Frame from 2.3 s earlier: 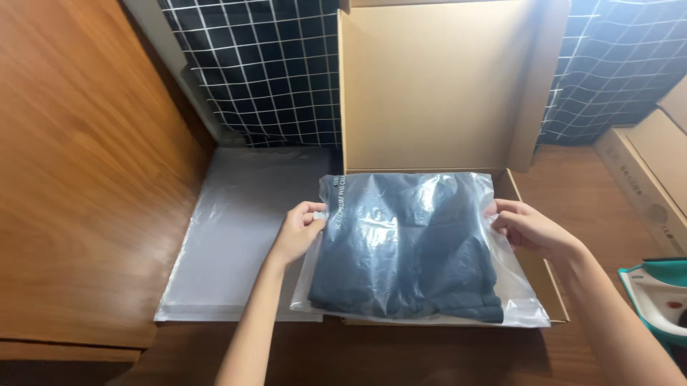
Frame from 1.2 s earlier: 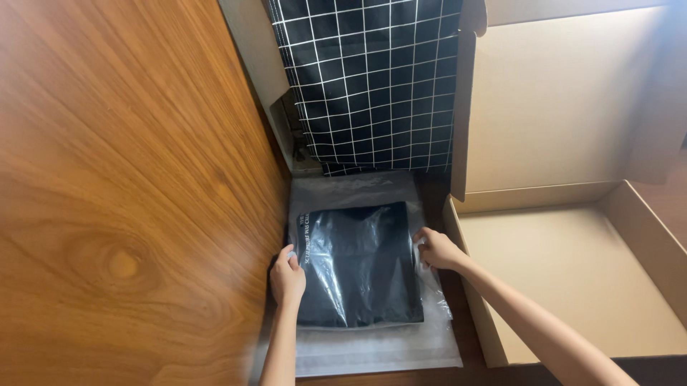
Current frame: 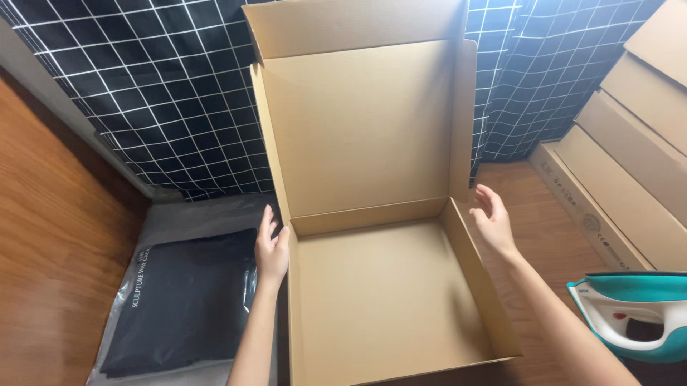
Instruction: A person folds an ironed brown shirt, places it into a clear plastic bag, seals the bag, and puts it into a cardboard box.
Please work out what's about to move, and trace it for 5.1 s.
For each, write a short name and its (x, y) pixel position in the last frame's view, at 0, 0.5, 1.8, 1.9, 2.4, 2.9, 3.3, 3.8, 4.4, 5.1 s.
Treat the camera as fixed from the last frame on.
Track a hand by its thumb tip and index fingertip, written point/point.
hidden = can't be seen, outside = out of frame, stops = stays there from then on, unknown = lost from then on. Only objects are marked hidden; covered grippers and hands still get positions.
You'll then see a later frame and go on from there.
flat cardboard mailer box: (376, 231) (382, 226) (408, 345) (407, 333) (410, 329) (430, 288) (417, 218) (413, 221) (407, 227) (403, 309)
left hand: (287, 229)/(267, 206) (306, 232)/(279, 208) outside/(299, 383) outside outside/(298, 377) (276, 303)/(268, 276) (269, 246)/(261, 215) (287, 240)/(272, 204) (298, 252)/(265, 222) (291, 368)/(286, 358)
right hand: (474, 211)/(480, 185) (456, 222)/(474, 191) outside/(539, 385) outside outside/(528, 374) (579, 265)/(571, 233) (562, 198)/(539, 188) (574, 203)/(548, 166) (517, 220)/(542, 180) (516, 322)/(515, 310)

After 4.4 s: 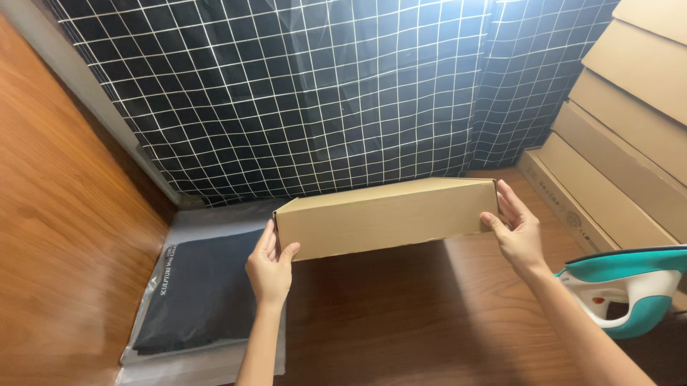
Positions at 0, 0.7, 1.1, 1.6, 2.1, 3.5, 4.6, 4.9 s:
flat cardboard mailer box: (386, 219) (384, 272) (389, 319) (386, 339) (316, 364) outside outside outside
left hand: (298, 243)/(270, 219) (291, 345)/(288, 339) outside outside outside outside outside outside
right hand: (485, 214)/(503, 179) (489, 304)/(491, 297) outside/(504, 376) outside outside outside outside outside

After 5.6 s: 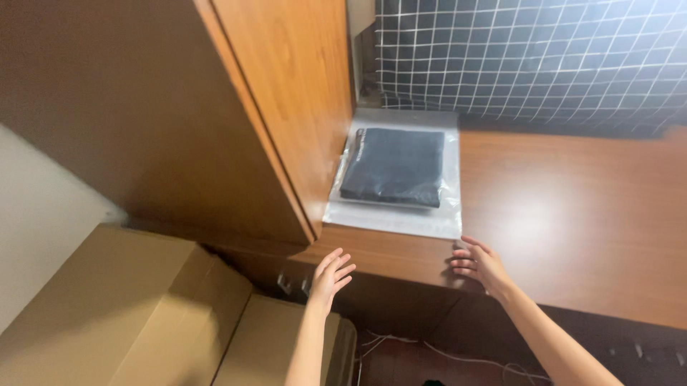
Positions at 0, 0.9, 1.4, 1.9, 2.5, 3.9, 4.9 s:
clear plastic zip bag: (394, 168) (391, 170) (394, 158) (397, 160) (399, 174) (390, 185) (394, 186)
left hand: (338, 258)/(340, 250) (384, 195)/(383, 202) (385, 177)/(388, 176) (395, 193)/(414, 198) (414, 193)/(406, 197) (330, 248)/(333, 249) (320, 240)/(320, 241)
right hand: (469, 248)/(463, 239) (448, 210)/(453, 201) (442, 169)/(435, 185) (453, 148)/(446, 150) (497, 159)/(452, 173) (324, 243)/(324, 251) (414, 232)/(413, 238)

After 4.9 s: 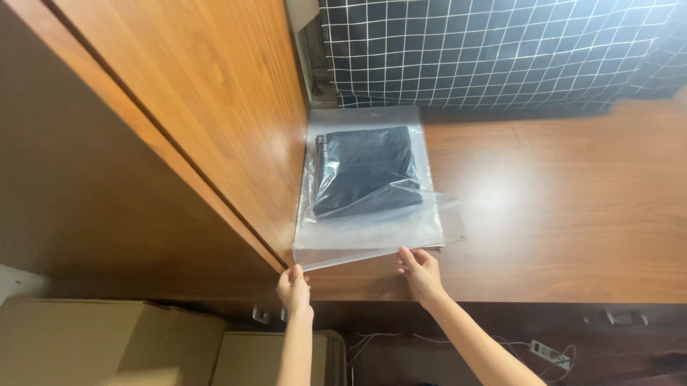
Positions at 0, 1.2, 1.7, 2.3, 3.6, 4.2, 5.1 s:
left hand: (299, 266)/(298, 267) (346, 274)/(341, 265) (362, 274)/(363, 276) (365, 285)/(368, 287) (364, 200)/(360, 209) (373, 171)/(371, 181) (364, 171)/(361, 172)
right hand: (400, 247)/(400, 252) (461, 251)/(456, 260) (428, 266)/(435, 247) (420, 261)/(416, 258) (446, 231)/(444, 232) (453, 195)/(453, 206) (415, 164)/(407, 158)

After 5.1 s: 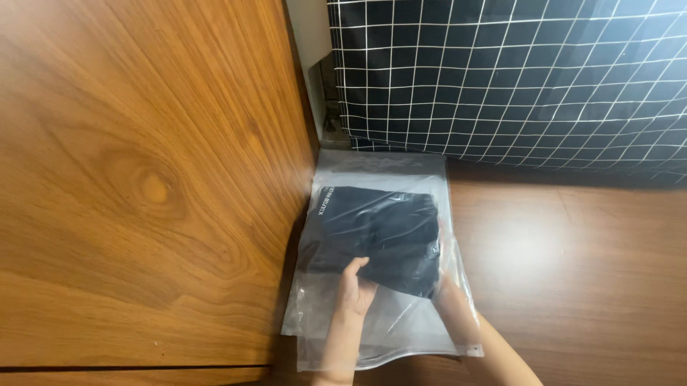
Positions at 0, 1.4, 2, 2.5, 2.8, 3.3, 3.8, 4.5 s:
clear plastic zip bag: (381, 268) (374, 269) (380, 291) (383, 279) (387, 290) (384, 281) outside (385, 313)
folded dark garment with white lettering: (376, 238) (370, 269) (364, 282) (367, 316) (374, 335) (385, 362) (393, 368) outside
left hand: (370, 254)/(368, 250) (370, 287)/(371, 282) (369, 309)/(363, 298) (363, 341)/(354, 322) (360, 361)/(350, 338) outside/(363, 362) outside/(358, 349) outside/(339, 370)
right hand: (436, 234)/(427, 223) (415, 203)/(394, 181) (428, 286)/(421, 293) (429, 287)/(429, 290) (424, 282)/(435, 283) (431, 284)/(453, 255) (333, 373)/(310, 355) (339, 306)/(330, 282)

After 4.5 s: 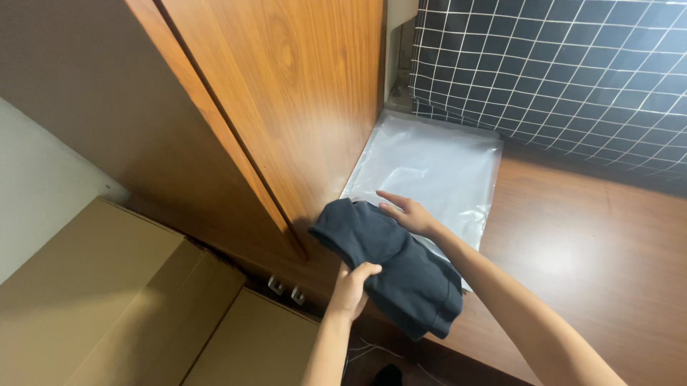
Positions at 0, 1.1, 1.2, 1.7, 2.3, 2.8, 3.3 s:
clear plastic zip bag: (424, 177) (454, 200) stops
folded dark garment with white lettering: (389, 263) (379, 284) (381, 290) (425, 273) (566, 326) (618, 342) (614, 294)
left hand: (378, 267)/(372, 247) (336, 272)/(322, 283) (338, 275)/(323, 290) (389, 269)/(378, 280) (505, 287)/(498, 263) (545, 309)/(525, 274) (509, 298)/(514, 289)
right hand: (382, 205)/(377, 193) (452, 278)/(441, 260) (453, 286)/(440, 266) (489, 293)/(487, 270) (606, 329)/(605, 328) outside/(682, 368) outside

